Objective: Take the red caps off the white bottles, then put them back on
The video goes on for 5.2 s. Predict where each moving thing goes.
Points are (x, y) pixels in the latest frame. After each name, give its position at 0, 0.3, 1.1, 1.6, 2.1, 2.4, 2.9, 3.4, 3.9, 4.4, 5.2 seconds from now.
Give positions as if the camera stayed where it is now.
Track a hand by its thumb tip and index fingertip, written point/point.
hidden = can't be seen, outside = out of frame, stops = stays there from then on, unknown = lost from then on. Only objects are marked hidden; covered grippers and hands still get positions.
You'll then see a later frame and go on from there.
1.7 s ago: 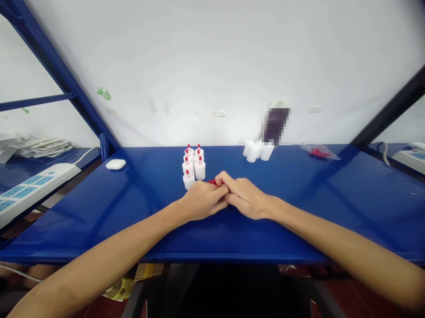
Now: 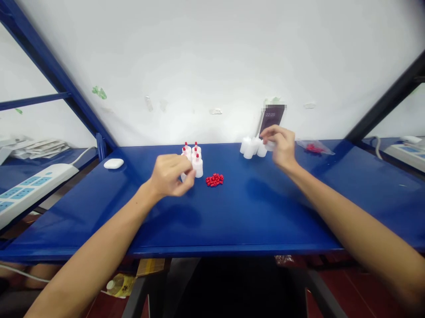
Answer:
white plastic bottle: (270, 146) (261, 149) hidden hidden hidden hidden hidden hidden hidden hidden hidden
white plastic bottle: (249, 151) (249, 151) (247, 150) (243, 166) (243, 172) (237, 177) (238, 179) (238, 180) (234, 179) (231, 178) (239, 176)
small red cap: hidden hidden hidden hidden hidden hidden (219, 189) (212, 207) stops
left hand: (195, 174)/(189, 182) (238, 225)/(224, 227) (230, 211)/(218, 215) (216, 192)/(215, 188) (206, 186)/(207, 188) (209, 188)/(206, 191) (214, 186)/(215, 187) (222, 178)/(226, 175) (232, 185)/(228, 184) (222, 181)/(224, 179) (208, 186)/(205, 184)
right hand: (268, 139)/(263, 138) (260, 137)/(260, 127) (251, 142)/(248, 136) (239, 154)/(239, 153) (233, 162)/(234, 168) (225, 171)/(224, 166) (228, 164)/(232, 181) (228, 168)/(231, 186) (223, 182)/(229, 194) (223, 180)/(223, 187) (234, 159)/(229, 171)

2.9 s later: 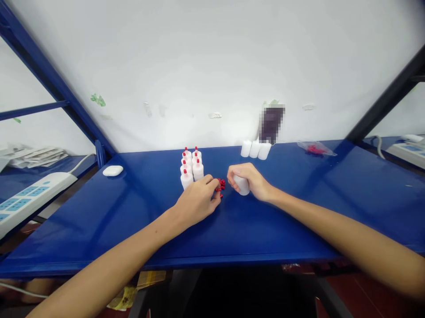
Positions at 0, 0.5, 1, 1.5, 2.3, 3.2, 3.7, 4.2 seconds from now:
white plastic bottle: (242, 185) (241, 186) (237, 185) (233, 184) (242, 180) (235, 193) stops
small red cap: (221, 195) (215, 217) stops
left hand: (216, 191)/(217, 192) (224, 183)/(228, 180) (235, 190)/(231, 189) (225, 187)/(227, 185) (210, 192)/(207, 190) (223, 180)/(227, 188) (225, 180)/(231, 189) (228, 194)/(232, 195)
right hand: (230, 168)/(235, 186) (230, 173)/(234, 191) (225, 187)/(232, 200) (226, 185)/(226, 193) (235, 162)/(231, 175) (225, 175)/(228, 198) (225, 179)/(228, 200) (222, 187)/(231, 204)

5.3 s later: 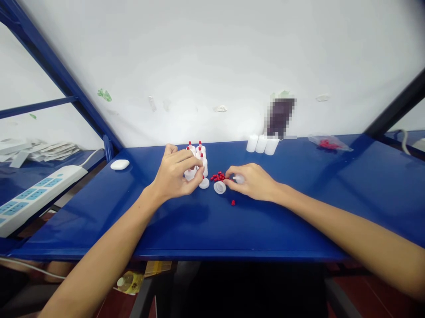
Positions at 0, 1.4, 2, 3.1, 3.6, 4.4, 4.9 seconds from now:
white plastic bottle: (238, 179) (244, 174) (244, 174) (241, 188) hidden hidden (203, 177)
left hand: (202, 168)/(201, 171) (207, 174)/(216, 163) (207, 170)/(204, 170) (221, 178)/(222, 174) (218, 180)/(220, 181) (227, 189)/(231, 187) (203, 168)/(206, 164)
right hand: (226, 181)/(226, 181) (238, 175)/(233, 177) (237, 175)/(233, 178) (224, 170)/(228, 179) (226, 169)/(229, 191) (225, 187)/(234, 191) (228, 170)/(234, 170)

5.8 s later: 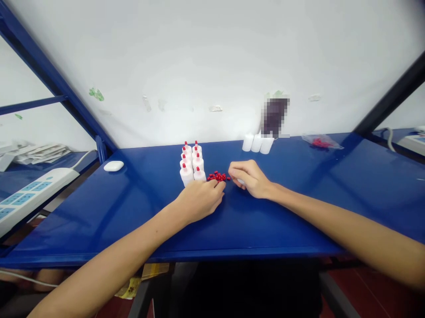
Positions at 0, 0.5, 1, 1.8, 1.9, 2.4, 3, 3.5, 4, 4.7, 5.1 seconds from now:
white plastic bottle: (241, 181) (238, 182) (238, 184) (237, 188) (237, 189) (235, 196) (234, 195) (236, 195) (237, 195) (241, 180) (270, 151)
small red cap: hidden hidden (206, 192) (228, 179) (230, 181) (229, 181) (229, 181) hidden hidden hidden hidden
left hand: (222, 193)/(220, 190) (218, 192)/(216, 193) (203, 195)/(203, 195) (229, 183)/(232, 180) (233, 185)/(232, 182) (240, 191)/(236, 189) (235, 185)/(231, 181) (238, 189)/(235, 185) (236, 189)/(236, 183) (200, 161)/(199, 157) (197, 165)/(197, 161)
right hand: (229, 170)/(237, 181) (226, 170)/(235, 184) (229, 176)/(235, 182) (230, 173)/(230, 195) (230, 173)/(232, 197) (225, 181)/(230, 202) (227, 173)/(233, 202) (229, 181)/(235, 205) (228, 183)/(233, 200) (234, 162)/(228, 177) (266, 133)/(263, 141)

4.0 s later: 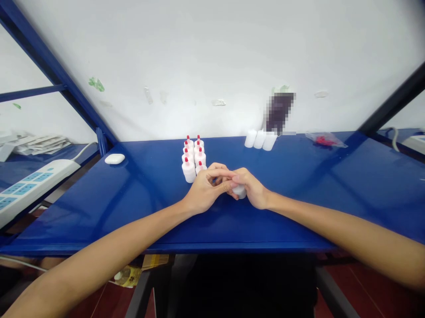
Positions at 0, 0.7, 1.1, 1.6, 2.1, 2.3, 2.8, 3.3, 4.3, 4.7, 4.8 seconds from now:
white plastic bottle: (239, 190) (243, 175) (274, 147) (263, 143) (247, 164) (252, 164) (246, 167) (240, 169) stops
white bottle with red cap: (189, 171) (189, 171) (189, 171) (189, 171) (189, 171) (189, 171) (189, 171) (189, 171) (177, 161) (179, 165) (178, 166)
left hand: (238, 184)/(238, 178) (203, 155)/(202, 151) (199, 160)/(199, 156) (202, 168)/(205, 167) (229, 193)/(229, 190) (225, 191)/(221, 195) (223, 191)/(209, 197) (220, 190)/(205, 199) (208, 182)/(195, 188) (178, 174)/(167, 175) (182, 180)/(175, 180)
right hand: (230, 177)/(235, 195) (237, 157)/(230, 172) (270, 129)/(267, 137) (266, 140)/(268, 128) (244, 160)/(239, 160) (246, 159)/(244, 161) (232, 174)/(230, 175) (233, 171)/(231, 172) (231, 171)/(230, 172) (231, 167)/(230, 167) (231, 167)/(231, 167)

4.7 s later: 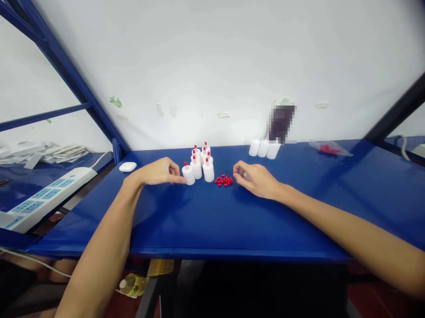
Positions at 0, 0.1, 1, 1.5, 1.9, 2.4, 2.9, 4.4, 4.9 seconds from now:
white plastic bottle: (245, 177) (245, 177) (246, 177) (241, 187) (242, 190) (242, 194) (241, 197) (201, 184) (204, 182)
white bottle with red cap: (188, 174) (187, 174) (201, 167) stops
left hand: (186, 181)/(175, 183) (189, 187)/(183, 187) (203, 187)/(184, 190) (229, 187)/(231, 179) (230, 182)/(231, 178) (233, 189)/(235, 188) (236, 195)/(235, 194) (206, 182)/(196, 185) (214, 180)/(213, 180)
right hand: (235, 175)/(235, 175) (235, 175)/(235, 176) (234, 178)/(234, 178) (228, 177)/(230, 187) (231, 176)/(228, 184) (229, 188)/(224, 184) (231, 191)/(223, 190) (237, 180)/(232, 176) (235, 184)/(232, 183)

